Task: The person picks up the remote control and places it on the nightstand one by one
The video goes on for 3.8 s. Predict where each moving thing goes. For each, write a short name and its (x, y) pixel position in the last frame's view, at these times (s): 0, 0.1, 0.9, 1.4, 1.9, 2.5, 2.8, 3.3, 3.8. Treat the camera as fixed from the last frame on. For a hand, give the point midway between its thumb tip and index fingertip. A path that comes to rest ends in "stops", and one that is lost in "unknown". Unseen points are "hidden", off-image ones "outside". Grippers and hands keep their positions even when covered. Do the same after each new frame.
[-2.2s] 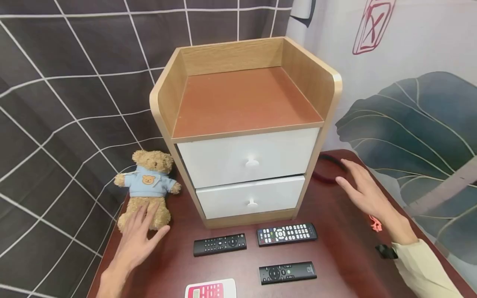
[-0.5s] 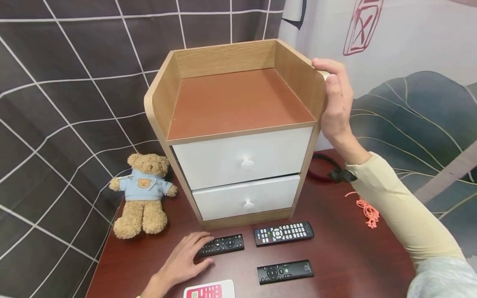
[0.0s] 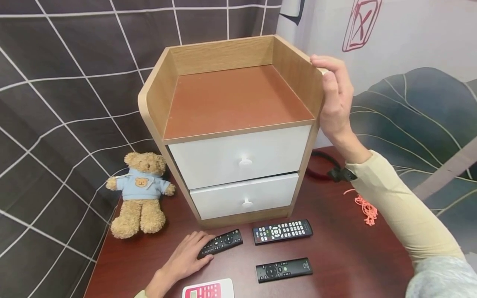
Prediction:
black remote with small buttons: (221, 243) (221, 243) (228, 240) (239, 227) (247, 164) (255, 103) (265, 95) hidden hidden
left hand: (217, 249) (218, 249) (225, 247) (236, 233) (244, 175) (248, 115) (259, 104) (277, 89) (289, 89)

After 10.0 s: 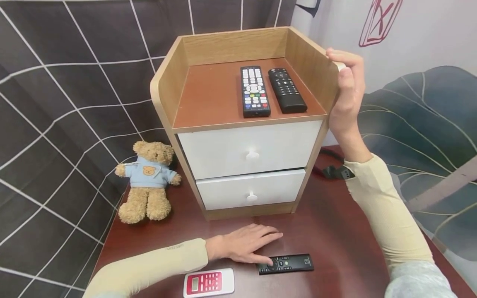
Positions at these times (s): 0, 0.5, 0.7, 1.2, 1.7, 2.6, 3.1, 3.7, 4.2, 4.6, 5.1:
slim black remote with green button: (285, 264) (286, 265) (287, 265) (289, 271) (285, 252) (272, 178) (234, 86) (226, 90) (227, 90) (228, 91) (223, 95)
left hand: (282, 253) (290, 272) (296, 271) (299, 275) (293, 258) (280, 178) (244, 78) (226, 82) (230, 86) (231, 81) (233, 64)

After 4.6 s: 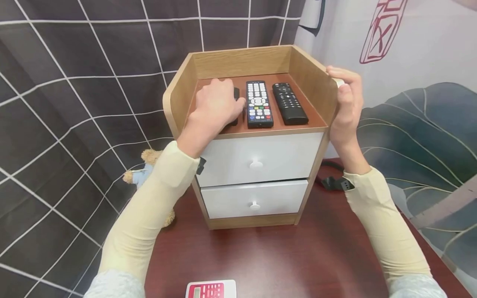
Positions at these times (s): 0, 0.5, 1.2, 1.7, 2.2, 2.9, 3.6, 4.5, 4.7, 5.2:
white and pink calculator-like remote: (211, 291) (211, 291) (211, 291) (211, 291) (211, 291) (211, 288) (224, 287) (242, 252) (250, 256) (235, 134)
left hand: (237, 93) (239, 78) (265, 228) (257, 280) (229, 291) (221, 291) (237, 292) (249, 262) (257, 261) (246, 139)

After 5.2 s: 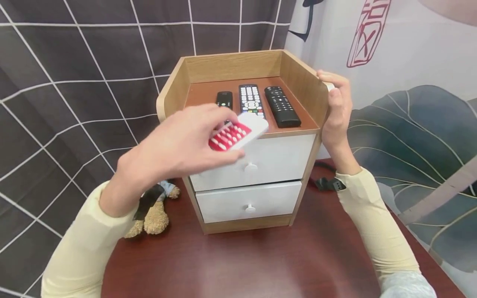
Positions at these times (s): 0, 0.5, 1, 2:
white and pink calculator-like remote: (230, 137) (210, 91) (206, 99) (198, 111)
left hand: (242, 142) (206, 98) (207, 112) unknown

